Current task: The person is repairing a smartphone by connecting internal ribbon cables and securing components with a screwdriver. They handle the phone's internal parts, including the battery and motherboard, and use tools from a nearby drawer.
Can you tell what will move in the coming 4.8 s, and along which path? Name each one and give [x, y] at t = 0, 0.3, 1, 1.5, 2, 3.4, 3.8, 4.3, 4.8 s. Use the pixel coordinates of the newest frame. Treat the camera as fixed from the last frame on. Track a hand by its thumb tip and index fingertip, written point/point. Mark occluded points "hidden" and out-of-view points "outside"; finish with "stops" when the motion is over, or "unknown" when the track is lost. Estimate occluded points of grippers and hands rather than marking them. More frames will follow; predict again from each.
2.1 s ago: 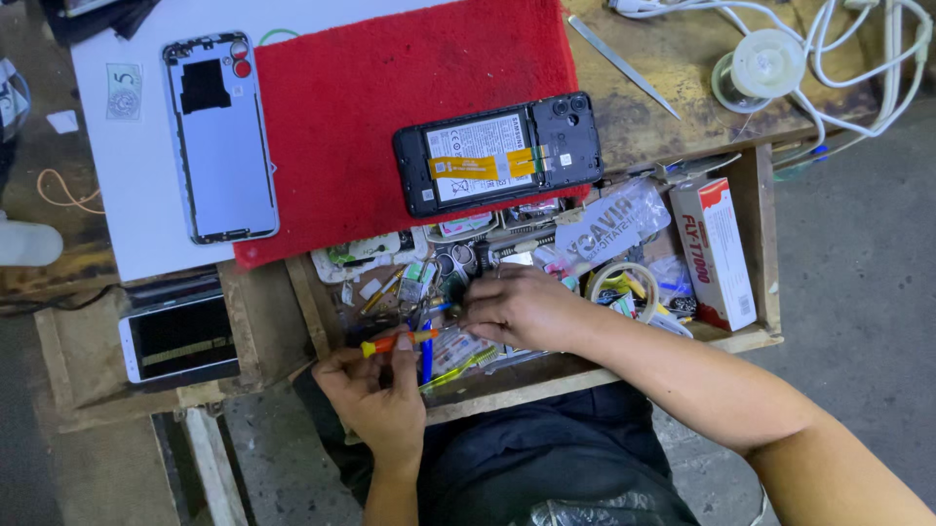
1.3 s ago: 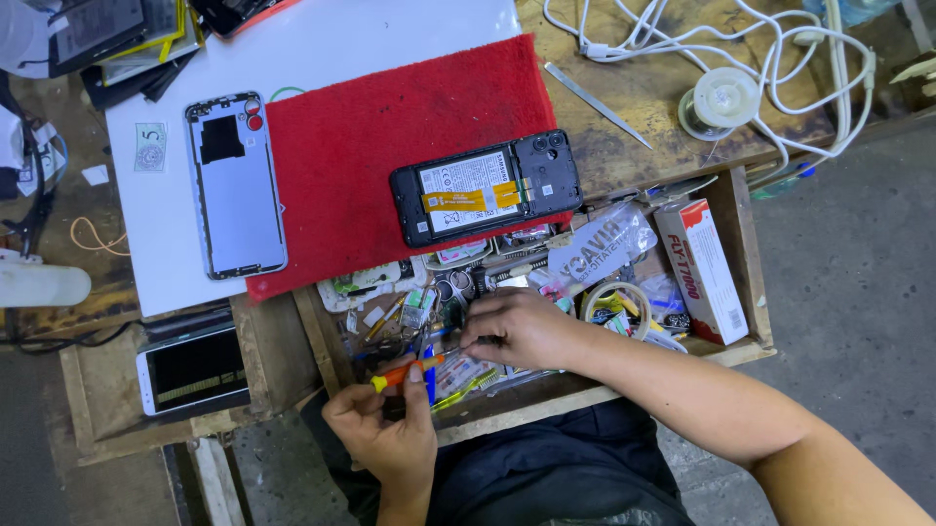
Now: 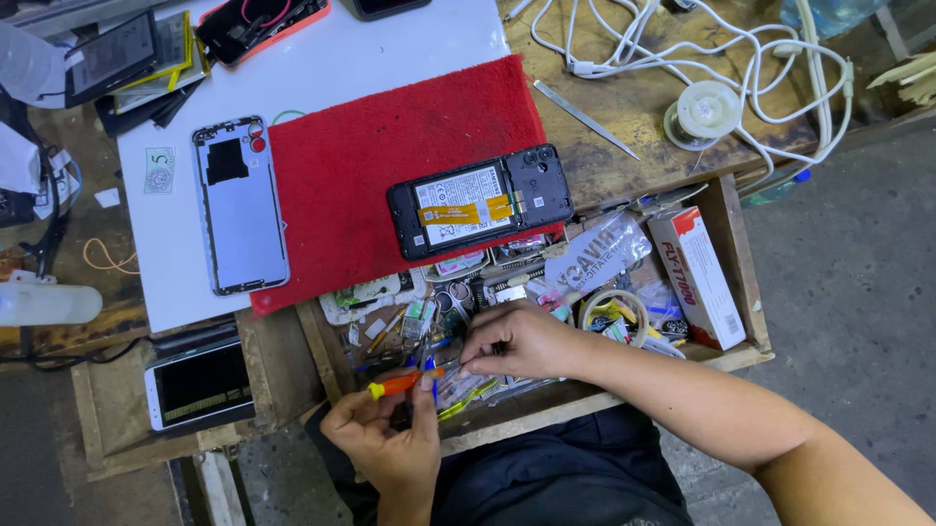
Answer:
orange screwdriver with yellow cap: [408, 381] [384, 372] [373, 234] [388, 230] [411, 229] [407, 228] hidden hidden hidden
left hand: [425, 386]/[368, 392] [402, 370]/[337, 381] [394, 238]/[333, 236] [408, 236]/[356, 220] [423, 227]/[387, 223] [421, 225]/[376, 215] [420, 224]/[390, 208] [410, 222]/[380, 211] [394, 242]/[399, 228]
right hand: [471, 374]/[468, 361] [472, 387]/[445, 330] [466, 359]/[453, 332] [465, 358]/[454, 333] [464, 357]/[455, 330] [480, 342]/[470, 319] [492, 202]/[491, 154] [491, 215]/[490, 160] [492, 213]/[494, 162]

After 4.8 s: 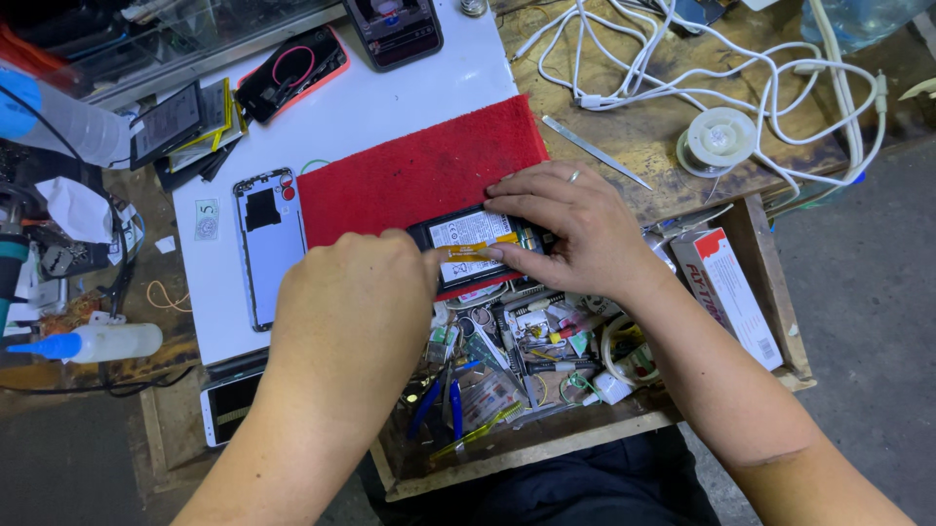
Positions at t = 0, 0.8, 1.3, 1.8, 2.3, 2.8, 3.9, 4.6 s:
orange screwdriver with yellow cap: hidden hidden hidden hidden hidden [319, 186] [323, 166] [367, 166]
left hand: [404, 281]/[409, 268] [400, 279]/[408, 261] [415, 265]/[400, 271] [428, 270]/[411, 255] [412, 272]/[427, 223] [343, 184]/[318, 163] [338, 160]/[269, 160] [383, 159]/[303, 148]
right hand: [497, 252]/[495, 207] [497, 251]/[495, 205] [498, 252]/[496, 206] [499, 250]/[498, 204] [497, 249]/[496, 204] [498, 249]/[497, 203] [503, 245]/[494, 195] [499, 204]/[485, 162]

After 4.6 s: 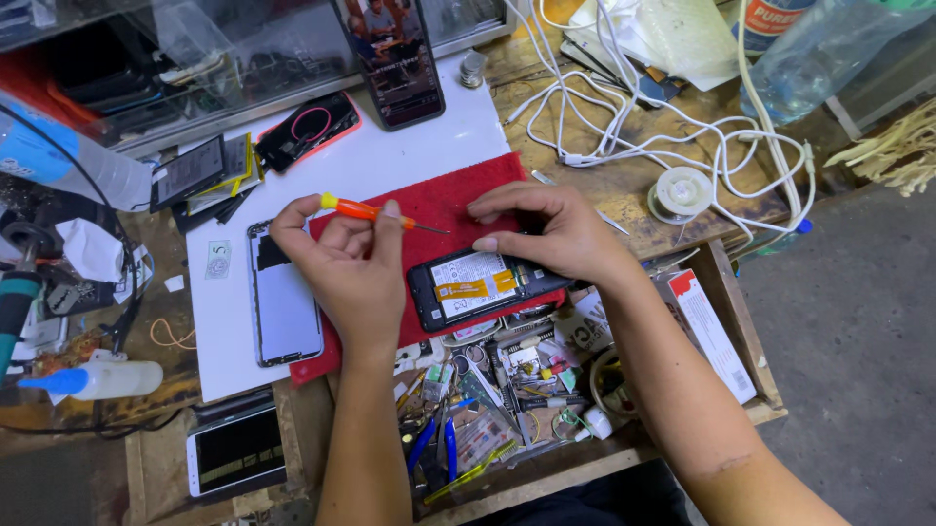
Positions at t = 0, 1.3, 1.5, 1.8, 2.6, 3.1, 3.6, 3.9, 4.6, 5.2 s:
orange screwdriver with yellow cap: [374, 215] [411, 225] [422, 224] [424, 226] [423, 231] [387, 256] [385, 251] [398, 246] [405, 241] [397, 238]
left hand: [388, 210]/[322, 199] [432, 227]/[364, 216] [444, 227]/[379, 215] [444, 228]/[381, 214] [442, 229]/[381, 207] [408, 256]/[354, 244] [406, 252]/[356, 239] [411, 245]/[373, 235] [416, 230]/[386, 227] [409, 241]/[383, 232]
right hand: [488, 249]/[476, 213] [485, 247]/[480, 237] stops

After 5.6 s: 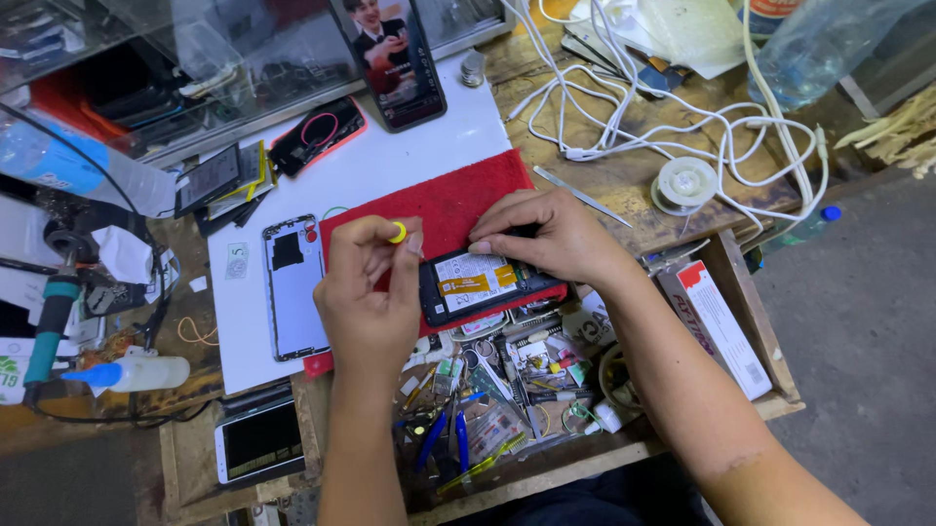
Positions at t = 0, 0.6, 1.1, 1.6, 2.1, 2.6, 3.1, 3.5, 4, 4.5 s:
orange screwdriver with yellow cap: [405, 240] [398, 241] [398, 245] [388, 259] [400, 248] [385, 253] [407, 250] [422, 238] [429, 243] [434, 242]
left hand: [415, 237]/[390, 233] [407, 240]/[383, 241] [411, 244]/[379, 241] [421, 240]/[384, 229] [411, 242]/[399, 200] [406, 239]/[385, 243] [420, 249]/[400, 210] [440, 237]/[378, 229] [448, 248]/[389, 243] [453, 247]/[397, 237]

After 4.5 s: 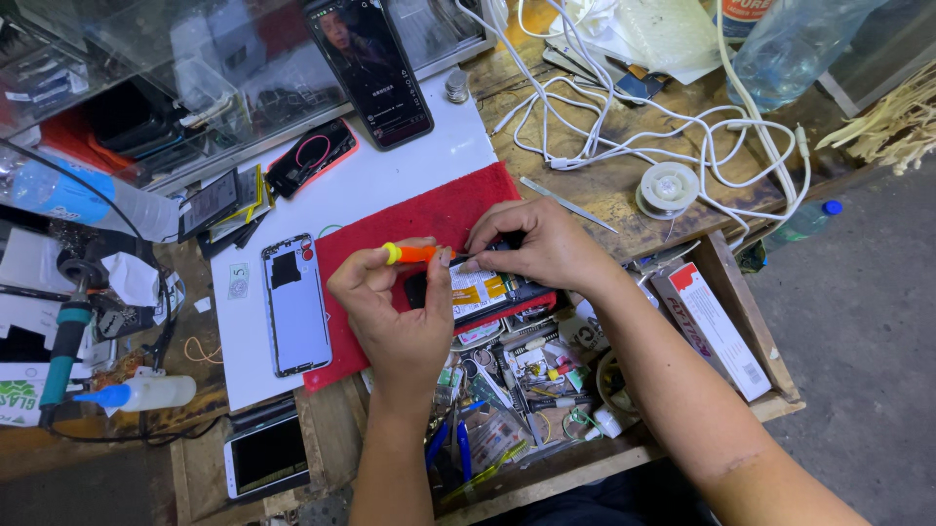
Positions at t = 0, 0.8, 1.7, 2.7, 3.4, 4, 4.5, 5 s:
orange screwdriver with yellow cap: [424, 254] [403, 259] [375, 296] [380, 299] [381, 295] [385, 307] [386, 300] [377, 305]
left hand: [443, 258]/[387, 251] [419, 260]/[359, 250] [393, 297]/[341, 290] [396, 288]/[366, 290] [395, 300]/[366, 297] [397, 302]/[371, 303] [387, 301]/[367, 292] [379, 298]/[350, 301]

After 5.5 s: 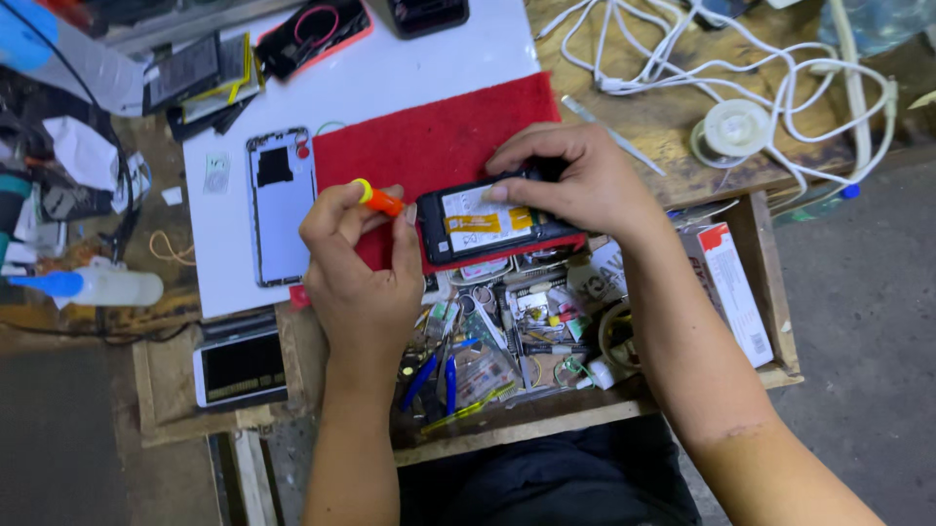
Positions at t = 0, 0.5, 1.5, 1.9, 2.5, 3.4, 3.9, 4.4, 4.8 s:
orange screwdriver with yellow cap: [386, 203] [355, 383] [349, 140] [348, 134] [353, 136] [424, 147] [449, 154] [447, 153] [413, 224]
left hand: [404, 215]/[348, 194] [380, 379]/[316, 395] [366, 131]/[300, 124] [368, 128]/[301, 121] [372, 131]/[309, 129] [445, 147]/[377, 128] [474, 158]/[406, 140] [471, 161]/[407, 137] [443, 229]/[375, 211]
right hand: [499, 196]/[497, 171] [492, 200]/[487, 176] [554, 120]/[510, 125] [522, 141]/[506, 128] [511, 161]/[504, 143] [505, 192]/[506, 179] [503, 191]/[508, 179] [506, 194]/[506, 183] [502, 201]/[497, 181]

